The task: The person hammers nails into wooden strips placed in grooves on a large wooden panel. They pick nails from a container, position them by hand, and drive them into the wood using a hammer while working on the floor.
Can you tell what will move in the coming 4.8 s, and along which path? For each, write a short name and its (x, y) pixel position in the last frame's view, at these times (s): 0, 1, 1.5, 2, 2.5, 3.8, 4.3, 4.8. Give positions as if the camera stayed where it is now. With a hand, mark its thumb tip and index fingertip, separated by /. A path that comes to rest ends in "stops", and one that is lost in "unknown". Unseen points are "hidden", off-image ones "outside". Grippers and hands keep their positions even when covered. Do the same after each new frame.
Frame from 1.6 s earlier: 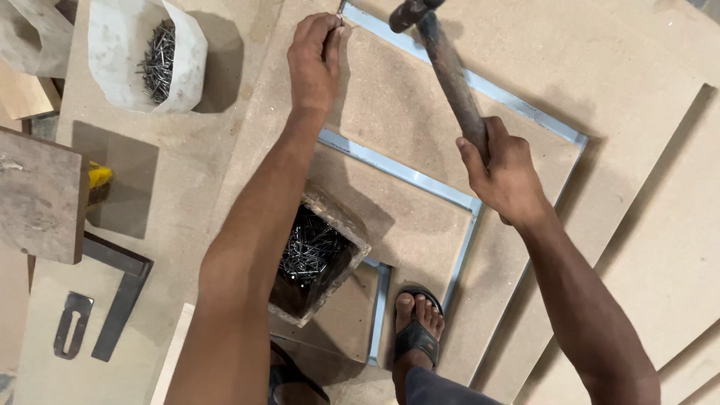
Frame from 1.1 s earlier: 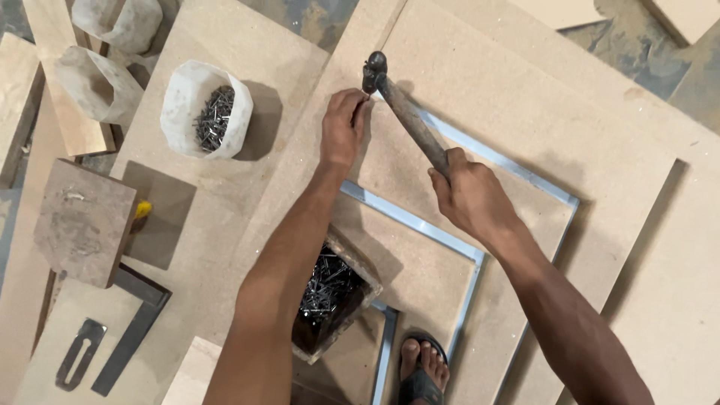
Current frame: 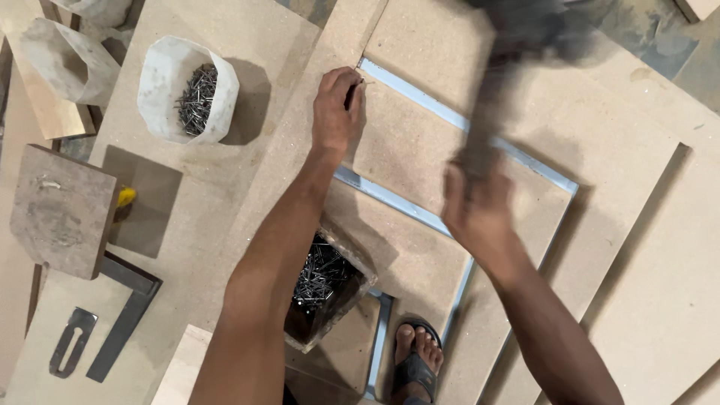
ball-peen hammer with wooden handle: (493, 96) (401, 122) (437, 116) (512, 103) (546, 139) (406, 139) (440, 146) (508, 261)
small steel nail: hidden hidden hidden hidden (326, 354) (396, 334) (433, 337) (474, 331)
left hand: (358, 86)/(356, 78) (325, 258)/(314, 245) (318, 253)/(310, 250) (313, 261)/(305, 265) (319, 277)/(312, 284) (392, 283)/(396, 280) (409, 278)/(409, 267) (436, 268)/(434, 256)
right hand: (443, 165)/(455, 156) (412, 160)/(429, 155) (439, 164)/(454, 158) (463, 156)/(472, 152) (467, 173)/(471, 166) (415, 170)/(431, 159) (440, 178)/(456, 173) (483, 292)/(483, 292)

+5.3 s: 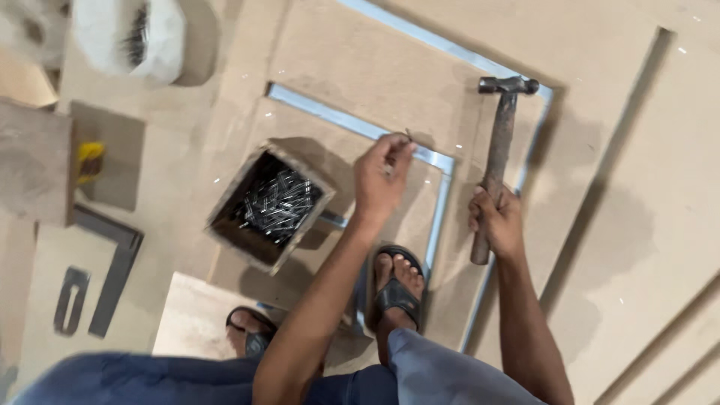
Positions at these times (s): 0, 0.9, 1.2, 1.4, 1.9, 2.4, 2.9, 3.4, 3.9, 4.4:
ball-peen hammer with wooden handle: (497, 160) (530, 174) (509, 166) (524, 119) (542, 101) (549, 172) (606, 161) (495, 85) (583, 41) (491, 82)
small steel nail: (408, 136) (453, 44) (454, 46) (453, 43) (449, 38) (449, 46) (453, 31) stops
left hand: (412, 145)/(407, 142) (430, 60)/(430, 53) (431, 60)/(433, 52) (431, 59)/(432, 50) (429, 59)/(427, 51) (428, 60)/(429, 51) (417, 73)/(419, 57) (405, 129)/(403, 94) (407, 132)/(405, 95) (408, 135)/(408, 97)
right hand: (478, 190)/(478, 196) (493, 199)/(488, 204) (485, 197)/(483, 198) (502, 186)/(522, 173) (510, 162)/(528, 152) (498, 176)/(497, 190) (523, 160)/(523, 154) (490, 130)/(501, 124) (533, 132)/(540, 129) (488, 127)/(500, 126)

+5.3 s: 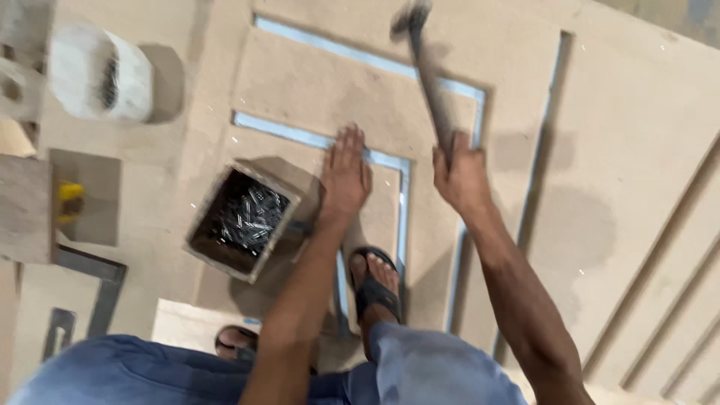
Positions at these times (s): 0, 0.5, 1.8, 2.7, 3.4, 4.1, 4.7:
ball-peen hammer with wooden handle: (434, 99) (514, 77) (489, 111) (435, 117) (448, 186) (485, 312) outside
left hand: (364, 159)/(357, 126) (362, 157)/(355, 124) (361, 162)/(354, 130) (359, 159)/(355, 129) (249, 230)/(231, 214) (232, 205)/(232, 195) (216, 183)/(212, 179)
right hand: (437, 148)/(449, 141) (450, 141)/(460, 136) (439, 165)/(451, 154) (432, 156)/(439, 154) (434, 198)/(434, 204) (457, 316)/(455, 320) outside

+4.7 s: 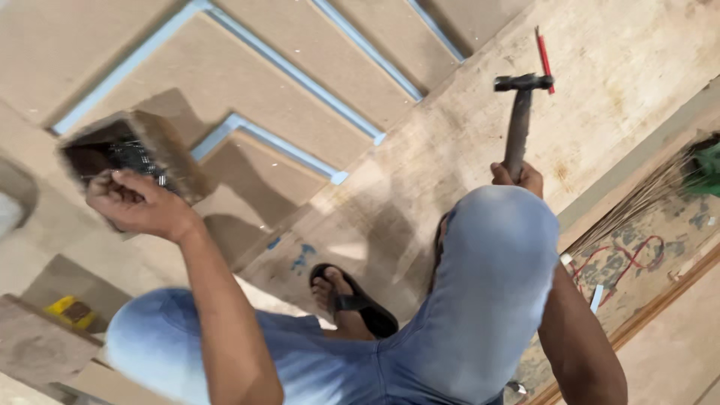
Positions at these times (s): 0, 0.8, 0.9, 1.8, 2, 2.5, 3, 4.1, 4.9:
ball-peen hammer with wooden handle: (518, 141) (512, 104) (507, 102) (492, 90) (478, 100) (485, 91) (512, 76) (579, 99) (652, 99)
small steel nail: hidden (430, 59) (427, 63) (421, 78) (423, 79) (416, 79) (415, 81) hidden hidden
left hand: (117, 167)/(112, 167) (429, 66)/(428, 60) (424, 72)/(423, 65) (418, 84)/(417, 77) (419, 83)/(418, 75) (415, 84)/(414, 77) (410, 89)/(411, 83) (371, 142)/(385, 107) (375, 142)/(387, 108)
right hand: (495, 162)/(497, 170) (512, 151)/(512, 150) (507, 150)/(510, 146) (499, 142)/(509, 131) (502, 145)/(511, 135) (504, 147)/(516, 133) (515, 146)/(526, 136) (508, 133)/(520, 120) (523, 137)/(534, 129)

